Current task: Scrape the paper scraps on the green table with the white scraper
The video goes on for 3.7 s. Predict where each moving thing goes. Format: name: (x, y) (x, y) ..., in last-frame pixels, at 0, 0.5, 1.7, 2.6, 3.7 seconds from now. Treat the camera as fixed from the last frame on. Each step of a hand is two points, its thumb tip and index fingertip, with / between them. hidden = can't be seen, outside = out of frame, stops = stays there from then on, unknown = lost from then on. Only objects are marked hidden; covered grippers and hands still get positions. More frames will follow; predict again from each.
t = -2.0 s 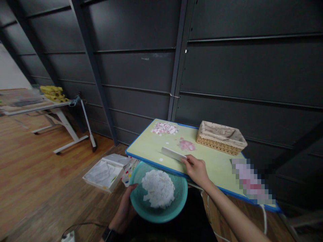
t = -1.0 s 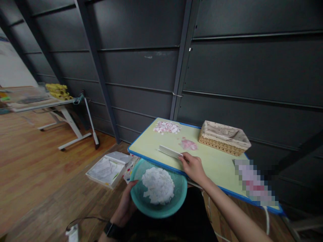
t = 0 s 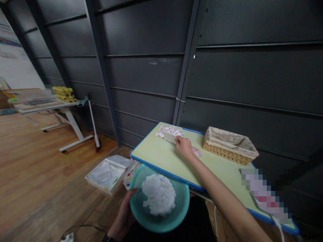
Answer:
white scraper: (170, 138) (176, 152) (181, 157) (192, 153) (172, 167)
white paper scrap: hidden (166, 155) (165, 158) (165, 158) (161, 166)
right hand: (178, 140)/(175, 141) (185, 153)/(187, 159) (188, 165)/(187, 167) (197, 161)/(196, 162) (183, 175)/(177, 173)

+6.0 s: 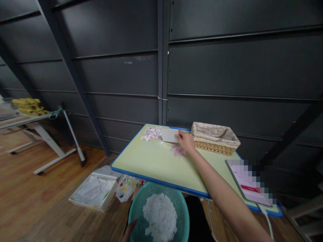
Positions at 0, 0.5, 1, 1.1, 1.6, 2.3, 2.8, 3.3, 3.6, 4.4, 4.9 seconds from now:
white scraper: (170, 136) (165, 138) (164, 143) (164, 145) (161, 156) (166, 135) (165, 136) (153, 136) (157, 136) (172, 134) (170, 137)
teal plastic basin: hidden hidden (153, 213) (152, 212) (151, 214) (152, 213) (154, 213) (159, 216) stops
white paper scrap: (162, 143) (157, 147) (155, 154) (154, 157) (151, 172) hidden hidden hidden hidden hidden hidden
right hand: (178, 135)/(176, 134) (174, 138)/(172, 139) unknown

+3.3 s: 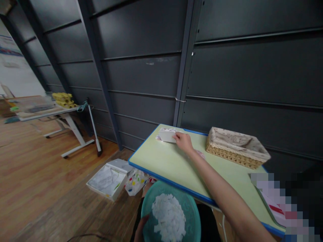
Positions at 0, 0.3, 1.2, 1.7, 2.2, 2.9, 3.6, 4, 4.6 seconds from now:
white scraper: (168, 136) (173, 137) (188, 136) (186, 139) (184, 140) (184, 143) (178, 144) (174, 158) (188, 137)
teal plastic basin: (171, 217) (171, 217) (170, 216) (170, 217) (170, 217) (170, 217) (170, 217) (167, 212) (167, 211)
white paper scrap: hidden hidden (173, 149) (173, 149) (173, 149) (170, 150) (168, 151) (163, 173) hidden
left hand: (145, 209)/(147, 203) (146, 213)/(149, 207) (149, 214)/(152, 209) unknown
right hand: (174, 136)/(174, 140) (180, 136)/(181, 140) (195, 136)/(195, 139) (193, 138)/(193, 141) (190, 139)/(189, 139) (190, 141)/(189, 142) (185, 143)/(185, 144) (180, 156)/(184, 156) (195, 137)/(195, 135)

